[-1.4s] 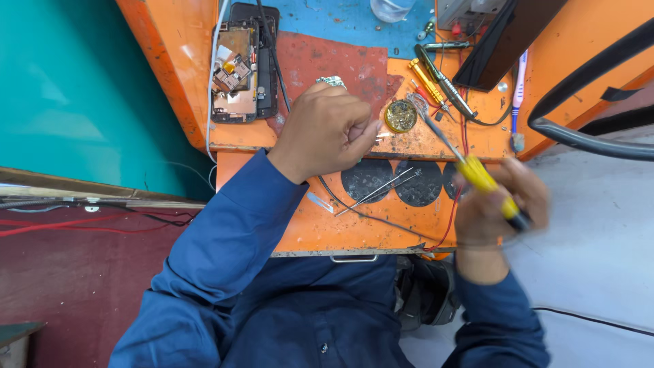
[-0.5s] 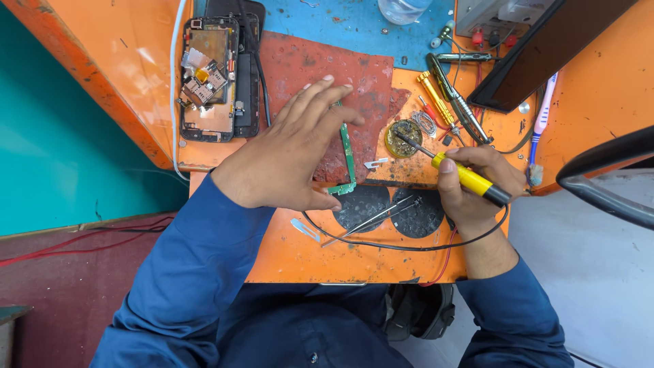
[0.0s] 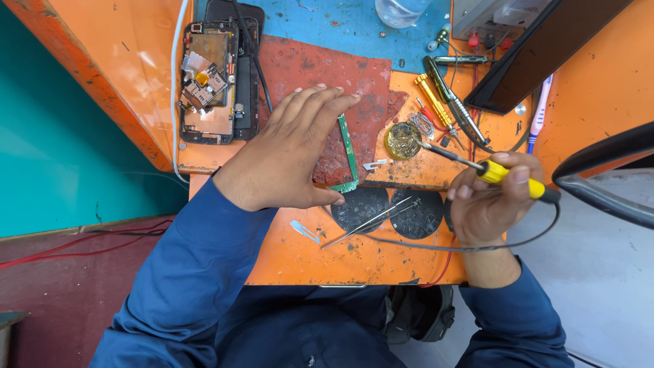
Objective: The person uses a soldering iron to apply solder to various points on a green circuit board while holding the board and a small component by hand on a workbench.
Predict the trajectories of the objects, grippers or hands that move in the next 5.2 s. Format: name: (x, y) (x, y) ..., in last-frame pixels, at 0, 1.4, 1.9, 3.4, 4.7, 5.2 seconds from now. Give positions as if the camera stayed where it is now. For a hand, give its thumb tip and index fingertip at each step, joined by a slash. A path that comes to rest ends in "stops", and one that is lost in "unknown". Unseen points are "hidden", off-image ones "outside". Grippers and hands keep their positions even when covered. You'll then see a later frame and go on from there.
yellow-handled soldering iron: (488, 171) (443, 192) (415, 196) stops
green circuit board: (347, 141) (341, 128) stops
left hand: (337, 200)/(354, 97) (339, 192)/(335, 89) (336, 188)/(332, 87) (336, 189)/(330, 92) stops
right hand: (523, 174)/(498, 165) (448, 196)/(448, 177) (417, 191)/(418, 179) (415, 187)/(417, 177) stops

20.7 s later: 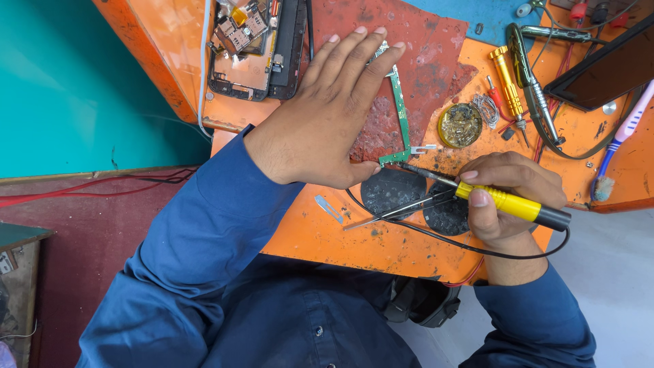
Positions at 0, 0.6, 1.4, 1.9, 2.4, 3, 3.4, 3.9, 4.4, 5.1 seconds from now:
yellow-handled soldering iron: (468, 191) (469, 192) (469, 193) (469, 192) (470, 193) (520, 191) (541, 162) (538, 158) (461, 214) (450, 213)
right hand: (475, 187)/(476, 172) (476, 188)/(476, 173) (477, 187)/(476, 173) (476, 188)/(477, 173) (477, 188)/(478, 173) (527, 186)/(525, 172) (570, 156)/(566, 155) (567, 151)/(562, 152) (463, 210)/(471, 202) (449, 210)/(455, 201)

